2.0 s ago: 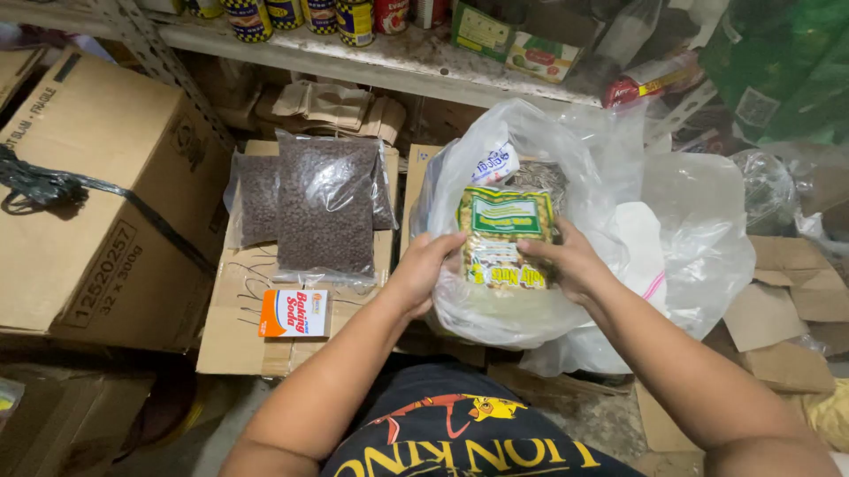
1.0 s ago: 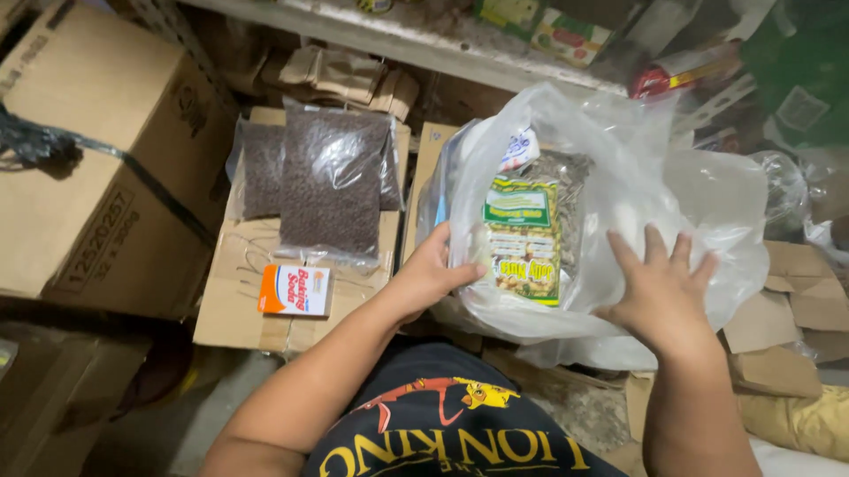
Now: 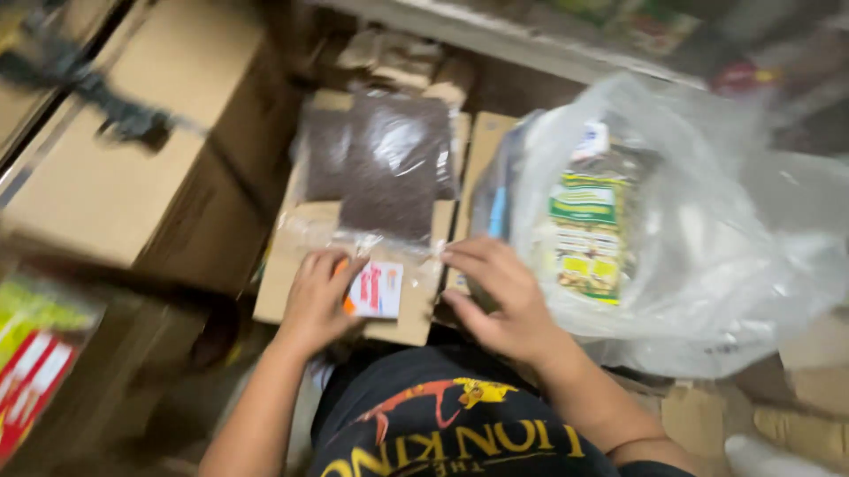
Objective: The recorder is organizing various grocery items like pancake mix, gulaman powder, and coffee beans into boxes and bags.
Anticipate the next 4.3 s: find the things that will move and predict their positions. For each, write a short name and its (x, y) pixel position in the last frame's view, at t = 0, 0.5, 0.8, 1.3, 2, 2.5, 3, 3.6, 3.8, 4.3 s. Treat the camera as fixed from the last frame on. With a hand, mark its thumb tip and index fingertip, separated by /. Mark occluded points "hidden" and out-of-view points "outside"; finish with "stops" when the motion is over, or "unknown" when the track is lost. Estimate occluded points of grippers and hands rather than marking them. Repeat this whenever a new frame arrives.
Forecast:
translucent white plastic bag: (624, 212) (624, 212) (607, 220) (587, 228) (585, 227) (598, 212) (576, 217) (584, 215) stops
orange and white baking soda box: (374, 289) (621, 270) (663, 186) (638, 137) (698, 133) (626, 144) (627, 138) (631, 143) (621, 150) (621, 150)
left hand: (366, 313)/(364, 258) (549, 292)/(584, 229) (569, 335)/(587, 283) (568, 325)/(585, 276) (600, 144)/(617, 112) (593, 86)/(619, 71) (565, 154)/(571, 90) (564, 157)/(575, 95) (555, 162)/(561, 90) (332, 264)/(304, 194)
right hand: (449, 296)/(448, 257) (603, 299)/(631, 235) (693, 207)/(693, 180) (624, 155)/(647, 155) (751, 138)/(703, 128) (596, 170)/(647, 139) (619, 156)/(640, 138) (626, 178)/(637, 154) (623, 180)/(643, 151) (339, 289)/(304, 249)

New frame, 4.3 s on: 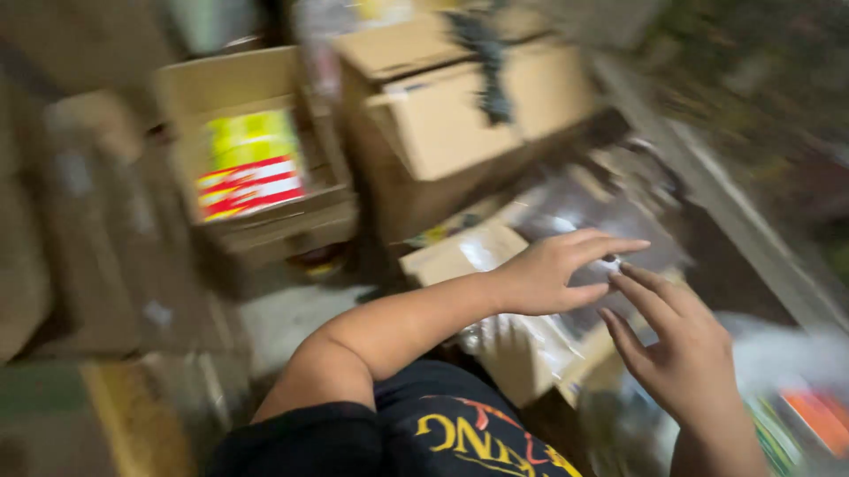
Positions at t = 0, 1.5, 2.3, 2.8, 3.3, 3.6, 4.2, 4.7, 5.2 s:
translucent white plastic bag: (763, 404) (763, 404) (763, 404) (763, 404) (763, 404) (749, 418) (771, 423) (813, 424) (819, 444)
yellow pack of gulaman sachets: (249, 139) (278, 163) (242, 85) (437, 162) outside outside (815, 388) outside outside
left hand: (601, 295)/(643, 243) (291, 170)/(254, 179) (257, 103)/(265, 125) (358, 166)/(342, 186) (821, 356)/(806, 351) (797, 341)/(811, 336) (787, 299)/outside (797, 317)/outside (716, 400)/(725, 343)
right hand: (605, 317)/(616, 275) (306, 218)/(317, 211) (294, 216)/(304, 201) (528, 244)/(489, 210) outside outside (847, 394)/outside outside outside

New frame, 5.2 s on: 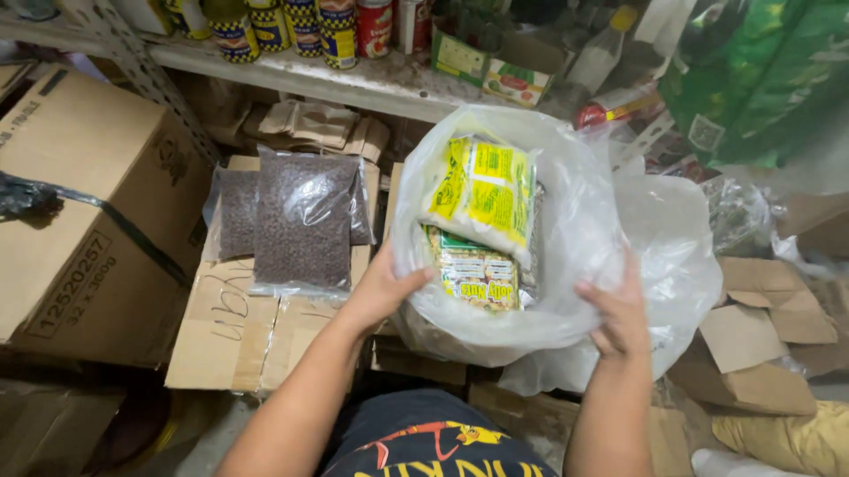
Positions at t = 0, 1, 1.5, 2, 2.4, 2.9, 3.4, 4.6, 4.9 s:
translucent white plastic bag: (504, 236) (499, 231) (499, 231) (499, 231) (499, 231) (499, 231) (499, 231) (499, 231) (522, 244)
yellow pack of gulaman sachets: outside outside outside outside (31, 423) (7, 420) outside (559, 168) (561, 231)
left hand: (431, 273)/(411, 221) (47, 393)/outside outside outside outside outside outside (385, 215)/(354, 177) (438, 282)/(431, 243)
right hand: (578, 290)/(618, 239) (148, 407)/(107, 401) outside outside outside outside outside (653, 200)/(640, 154) (594, 238)/(655, 194)

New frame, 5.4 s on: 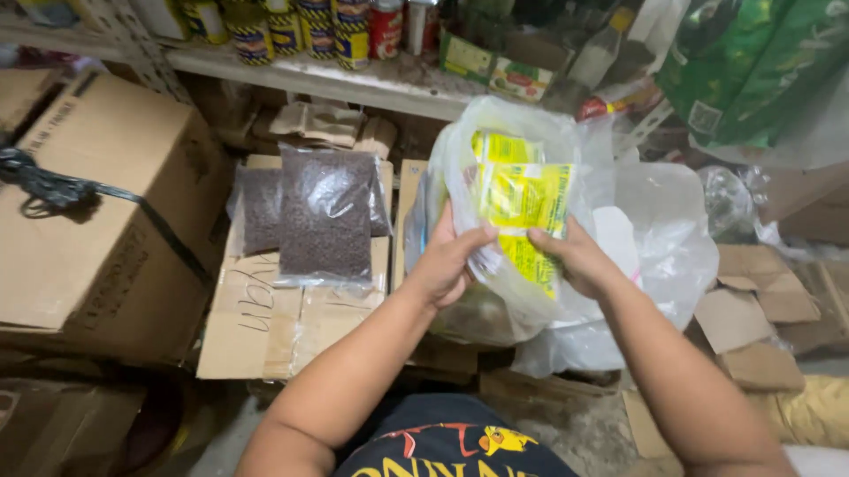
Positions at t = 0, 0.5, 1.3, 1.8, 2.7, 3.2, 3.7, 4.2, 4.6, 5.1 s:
translucent white plastic bag: (515, 225) (528, 214) (518, 210) (519, 208) (515, 223) (526, 224) (527, 213) stops
yellow pack of gulaman sachets: (528, 219) (535, 244) (526, 225) stops
left hand: (492, 237)/(478, 181) (500, 221)/(489, 166) (479, 214)/(461, 152) (479, 219)/(463, 160) (486, 232)/(475, 187) (457, 221)/(445, 175) (374, 262)/(360, 220) (5, 464)/outside outside/(9, 456) outside/(15, 438)
right hand: (534, 231)/(534, 207) (550, 230)/(539, 225) (517, 154)/(546, 159) (523, 124)/(527, 139) (583, 236)/(601, 221) (653, 221)/(666, 201) (546, 223)/(556, 201) (162, 396)/(116, 407) (64, 472)/outside (81, 452)/(52, 451)

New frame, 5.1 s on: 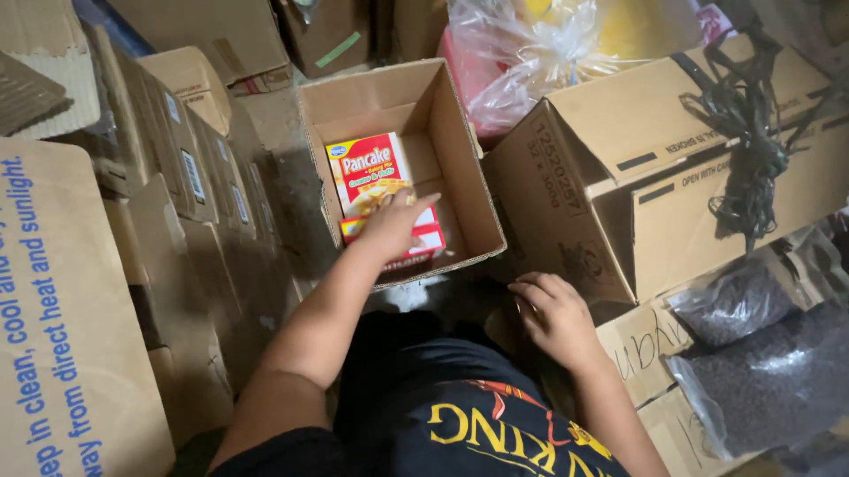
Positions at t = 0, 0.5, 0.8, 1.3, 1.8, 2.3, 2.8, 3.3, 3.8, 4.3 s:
red pancake mix box: (405, 252) (407, 242) (409, 231) (696, 272) outside (741, 415) (778, 425) outside outside outside
red pancake mix box: (391, 225) (392, 211) (387, 206) (666, 170) outside (754, 385) (768, 399) (746, 360) (817, 459) (817, 459)
left hand: (421, 249)/(436, 199) (401, 243)/(429, 177) (401, 233)/(431, 164) (587, 259)/(694, 77) (768, 457)/outside (656, 351)/(731, 301) (724, 351)/(749, 323) (731, 354)/(767, 325) (840, 449)/outside outside
right hand: (521, 307)/(514, 288) (520, 306)/(515, 290) (533, 305)/(528, 290) (603, 330)/(601, 312) outside (745, 445)/(771, 436) (709, 438)/(770, 420) outside outside outside

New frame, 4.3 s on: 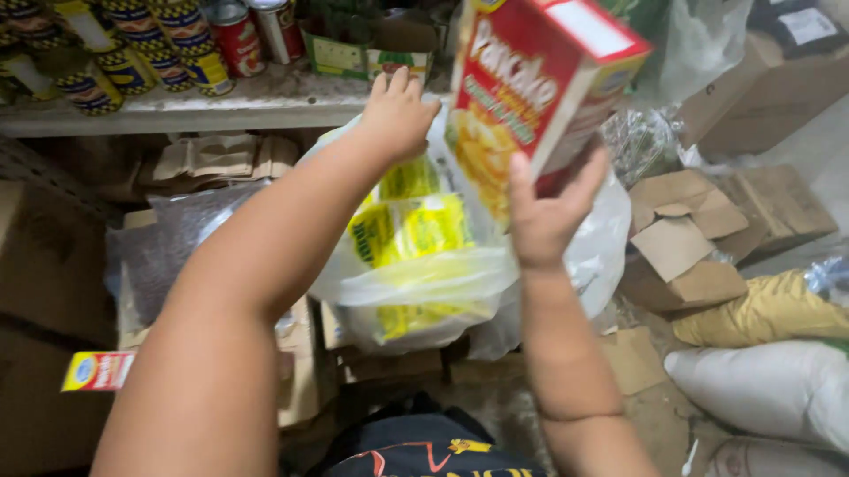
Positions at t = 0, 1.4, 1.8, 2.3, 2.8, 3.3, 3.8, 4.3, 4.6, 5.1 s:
translucent white plastic bag: (418, 232) (434, 243) (431, 234) (441, 230) (426, 214) (415, 217) (415, 217) (406, 202) (416, 196) (413, 196)
red pancake mix box: (537, 106) (506, 162) (497, 147) (489, 173) (492, 200) (499, 123) (484, 119) (388, 167) (392, 161) (391, 156)
red pancake mix box: (119, 371) (119, 371) (119, 371) (119, 371) (119, 371) (119, 371) (119, 371) (119, 371) (119, 371) (181, 336)
left hand: (420, 130)/(433, 111) (468, 116)/(476, 109) (474, 106)/(480, 93) (480, 103)/(487, 96) (480, 133)/(509, 96) (442, 216)/(434, 181) (341, 141)/(351, 117) (271, 122)/(284, 68) (340, 215)/(286, 130) (250, 330)/(275, 288)
right hand: (517, 161)/(590, 128) (514, 202)/(520, 124) (505, 173)/(496, 98) (481, 174)/(475, 113) (466, 153)/(476, 130) (502, 125)/(519, 66) (538, 104)/(545, 49) (418, 142)/(416, 119) (431, 137)/(426, 125) (358, 247)/(339, 201)

